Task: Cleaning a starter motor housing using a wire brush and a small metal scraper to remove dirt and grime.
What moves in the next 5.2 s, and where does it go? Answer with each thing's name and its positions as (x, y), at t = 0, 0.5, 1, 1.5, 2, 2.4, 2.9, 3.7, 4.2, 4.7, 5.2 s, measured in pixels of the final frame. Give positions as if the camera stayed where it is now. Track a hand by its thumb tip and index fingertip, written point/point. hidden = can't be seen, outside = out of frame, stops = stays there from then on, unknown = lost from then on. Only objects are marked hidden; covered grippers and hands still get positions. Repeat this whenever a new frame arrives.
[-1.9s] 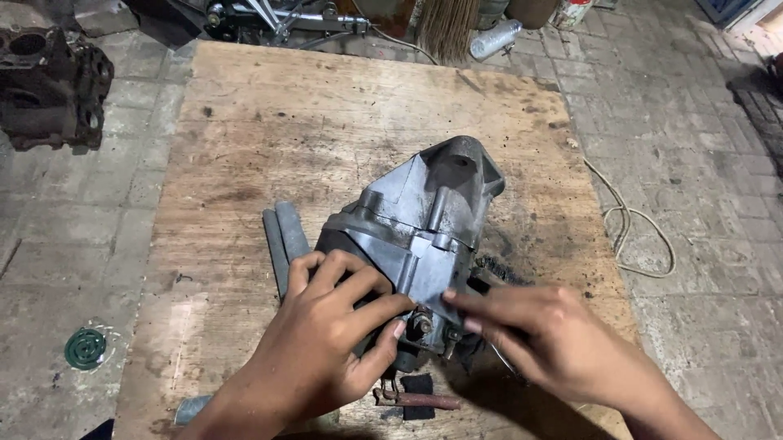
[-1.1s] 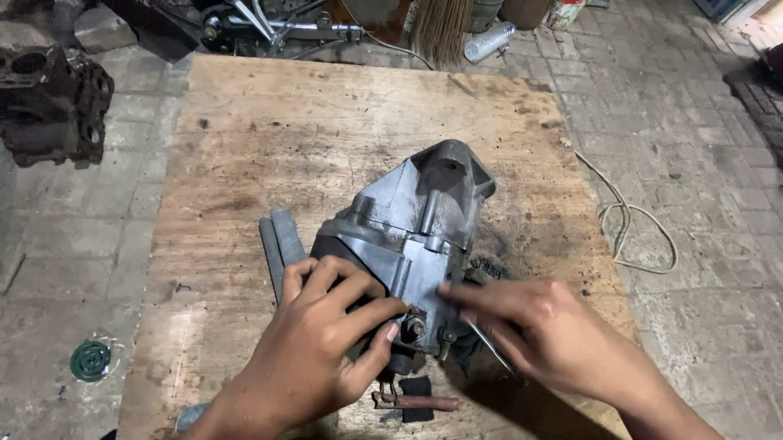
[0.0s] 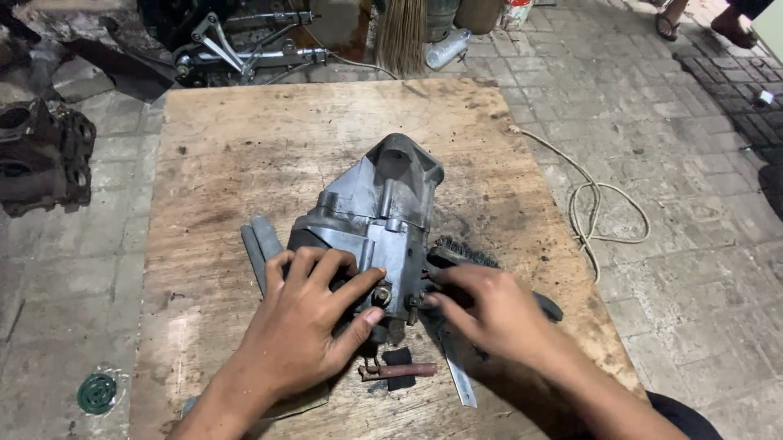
small folded reddish sandpaper piece: hidden (443, 267) (393, 259) (393, 273) (405, 263) (395, 261) (390, 266) (404, 262) (405, 247) (401, 242) (395, 265)
left hand: (379, 314)/(377, 273) (376, 312)/(375, 276) (376, 311)/(374, 275) (373, 310)/(371, 275) (373, 310)/(370, 276) (371, 309)/(368, 281) (370, 302)/(356, 246) (370, 299)/(341, 234) (363, 303)/(337, 233) stops
right hand: (429, 298)/(434, 283) (462, 277)/(466, 280) (405, 278)/(397, 245) (410, 287)/(394, 267) (395, 276)/(400, 252) (401, 265)/(399, 256) (397, 265)/(394, 261) (404, 262)/(415, 270) (408, 241)/(414, 243) (402, 237)/(409, 240) (397, 266)/(406, 272)

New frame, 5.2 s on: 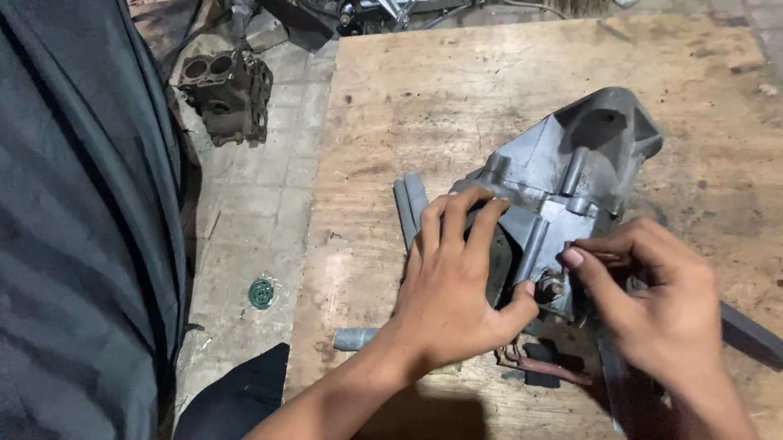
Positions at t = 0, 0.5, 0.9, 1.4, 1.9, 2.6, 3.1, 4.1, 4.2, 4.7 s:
small folded reddish sandpaper piece: (568, 252) (568, 222) (566, 219) (571, 244) (573, 226) (568, 238) (571, 219) (578, 215) (582, 228) (597, 224)
left hand: (530, 289)/(508, 208) (528, 287)/(506, 208) (523, 287)/(503, 209) (524, 285)/(502, 212) (518, 286)/(503, 209) (520, 287)/(502, 211) (523, 286)/(501, 214) (527, 285)/(497, 194) (528, 286)/(495, 190) (528, 285)/(487, 184)
right hand: (571, 253)/(582, 264) (567, 224)/(579, 223) (564, 225)/(577, 229) (566, 248)/(578, 256) (568, 231)/(573, 228) (565, 244)/(570, 248) (568, 224)/(574, 225) (574, 218)/(583, 222) (578, 236)/(583, 239) (594, 231)/(602, 248)

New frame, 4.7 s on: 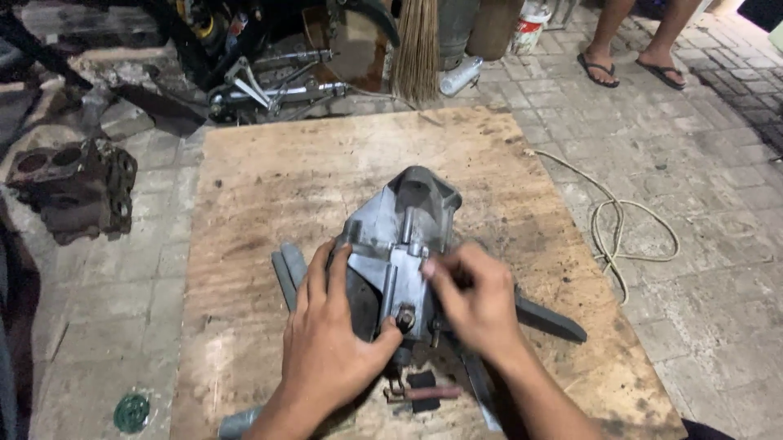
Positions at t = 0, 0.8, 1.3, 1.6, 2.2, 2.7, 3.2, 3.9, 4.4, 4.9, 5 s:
small folded reddish sandpaper piece: (429, 262) (439, 269) (432, 292) (422, 302) (424, 306) (445, 287) (428, 301) (430, 269) (443, 271) (457, 260) (459, 261)
right hand: (428, 267)/(437, 279) (435, 278)/(443, 277) (428, 299)/(431, 301) (423, 305)/(429, 306) (429, 310)/(436, 306) (445, 297)/(450, 289) (431, 305)/(438, 300) (430, 275)/(437, 269) (446, 276)/(453, 274) (460, 260)/(465, 262) (464, 263)/(472, 265)

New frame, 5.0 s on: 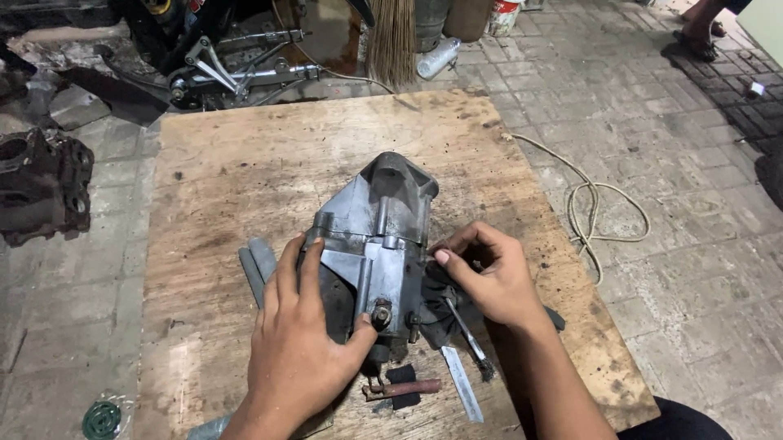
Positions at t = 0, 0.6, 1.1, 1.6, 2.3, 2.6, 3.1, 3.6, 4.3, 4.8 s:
small folded reddish sandpaper piece: (436, 251) (431, 262) (454, 253) (416, 356) stops
small thin wire brush: (469, 337) (469, 337) (469, 337) (475, 317) (458, 265) (453, 268) (452, 275) (499, 254) (456, 274) (509, 238)
right hand: (440, 253)/(448, 254) (428, 270)/(424, 260) (464, 313)/(460, 307) (485, 337)/(493, 340) (446, 274)/(461, 279) (443, 275)/(461, 286) (439, 280)/(451, 278) (494, 248)/(500, 261) (440, 280)/(454, 286) (503, 234)/(511, 241)

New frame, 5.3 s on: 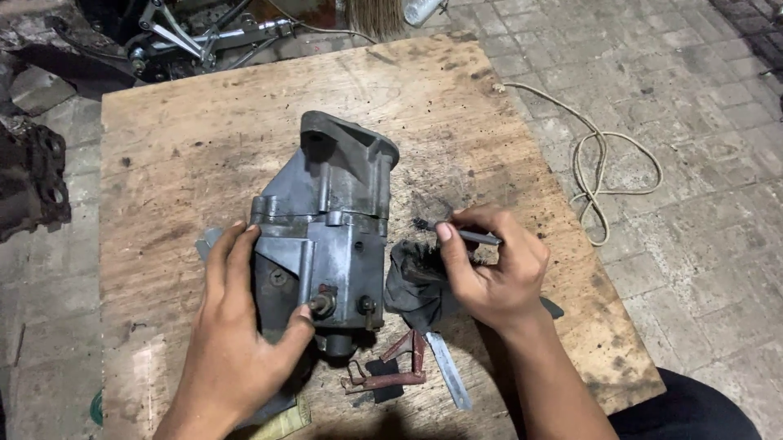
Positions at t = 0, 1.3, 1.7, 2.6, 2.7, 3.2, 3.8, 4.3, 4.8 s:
gray starter motor housing: (322, 230) (335, 239) stops
small thin wire brush: (460, 233) (423, 247) (424, 253) (425, 239) (422, 246) (421, 226) (421, 235) (418, 229) (425, 238)
left hand: (304, 312)/(253, 231) (327, 322)/(268, 235) stops
right hand: (445, 227)/(459, 224) (390, 259)/(389, 249) (390, 261)/(394, 252) (397, 253)/(391, 251) (398, 259)/(393, 256) (393, 246)/(391, 242) (394, 253)/(393, 259) (389, 244)/(390, 241) (399, 252)/(392, 248)

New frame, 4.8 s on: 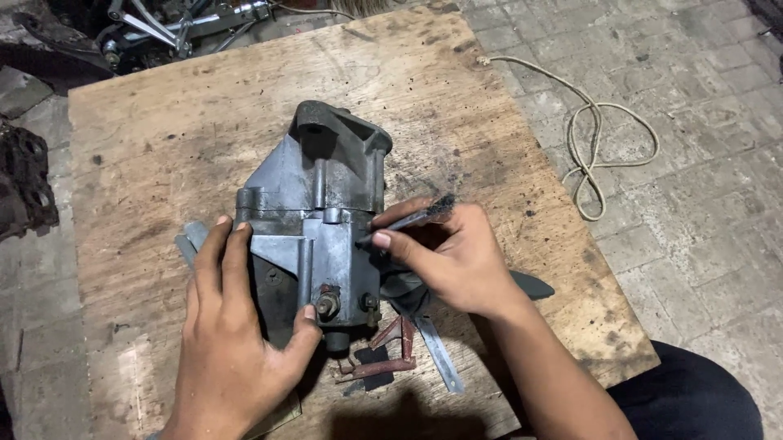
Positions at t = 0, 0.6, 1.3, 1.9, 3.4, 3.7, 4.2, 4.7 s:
small thin wire brush: (405, 221) (397, 229) (411, 253) (424, 230) (404, 214) (401, 232) (437, 216) (428, 221)
right hand: (378, 238)/(372, 234) (369, 247)/(361, 244) (388, 255)/(380, 247) (396, 239)/(397, 228) (405, 228)/(392, 217) (391, 234)/(388, 227) (428, 219)/(412, 221) (421, 215)/(412, 218)

